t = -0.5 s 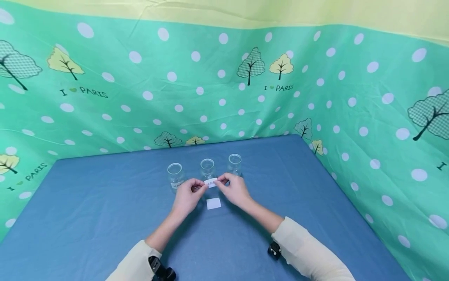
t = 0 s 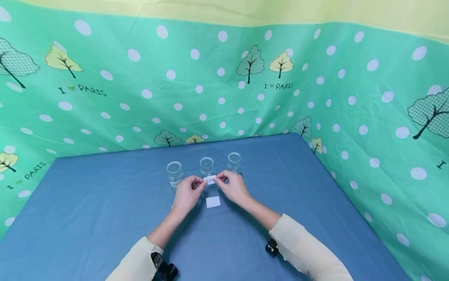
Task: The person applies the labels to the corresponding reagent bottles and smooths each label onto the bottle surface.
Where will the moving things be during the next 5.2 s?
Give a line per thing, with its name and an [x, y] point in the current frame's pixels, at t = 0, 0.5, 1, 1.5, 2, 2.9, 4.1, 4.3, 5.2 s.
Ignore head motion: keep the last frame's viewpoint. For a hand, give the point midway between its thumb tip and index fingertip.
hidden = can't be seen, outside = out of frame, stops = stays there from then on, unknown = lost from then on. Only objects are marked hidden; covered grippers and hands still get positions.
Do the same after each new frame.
left hand: [202, 184] [200, 185] [201, 185] [199, 184] [199, 184] [197, 176] [198, 177] [198, 178] [219, 193]
right hand: [212, 180] [211, 181] [211, 180] [210, 180] [210, 180] [211, 174] [212, 176] [212, 176] [236, 182]

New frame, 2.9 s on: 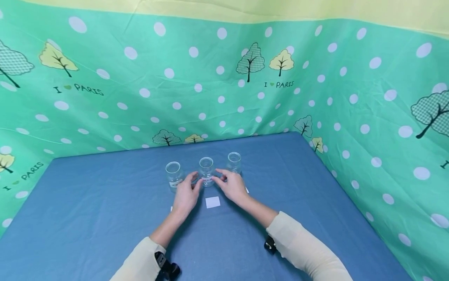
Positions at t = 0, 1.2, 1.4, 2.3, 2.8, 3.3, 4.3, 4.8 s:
left hand: [197, 176] [197, 178] [197, 178] [219, 194] [232, 195] stops
right hand: [210, 174] [211, 176] [212, 176] [236, 182] [242, 188] [242, 189] [242, 189] [243, 186]

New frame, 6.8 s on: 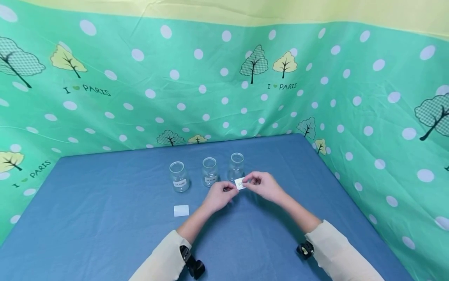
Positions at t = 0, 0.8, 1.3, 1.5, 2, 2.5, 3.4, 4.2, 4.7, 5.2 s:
white handwritten label: [241, 183] [239, 185] [239, 185] [239, 183] [242, 179] [250, 173] [251, 171] [249, 174] stops
white label backing paper: [241, 184] [239, 186] [238, 185] [238, 185] [238, 184] [241, 182] [246, 194] stops
left hand: [235, 192] [237, 190] [237, 189] [236, 189] [235, 190] [234, 191] [241, 201] [239, 204] stops
right hand: [241, 185] [238, 187] [238, 186] [240, 184] [245, 178] [254, 172] [256, 171] [254, 173] stops

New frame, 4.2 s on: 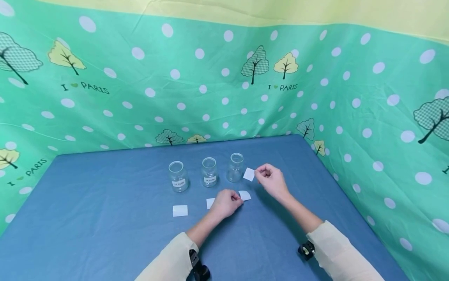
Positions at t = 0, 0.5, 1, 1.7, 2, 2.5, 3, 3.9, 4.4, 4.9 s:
white handwritten label: [249, 174] [248, 175] [248, 176] [247, 176] [246, 176] [246, 177] [245, 177] [242, 178] stops
left hand: [239, 204] [237, 205] [238, 206] [239, 207] [239, 206] [236, 205] [238, 204] [236, 183] [235, 179] [235, 179]
right hand: [254, 174] [253, 174] [252, 174] [251, 175] [251, 175] [250, 176] [250, 176] [245, 178] [241, 182] [240, 184]

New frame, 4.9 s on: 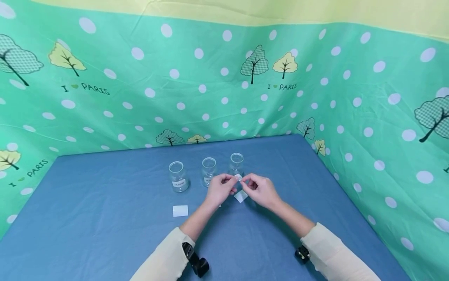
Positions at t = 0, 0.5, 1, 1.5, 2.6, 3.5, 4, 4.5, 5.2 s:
left hand: [235, 179] [234, 181] [235, 183] [234, 181] [231, 177] [230, 175] [227, 170] stops
right hand: [240, 184] [241, 183] [245, 180] [245, 179] [242, 175] stops

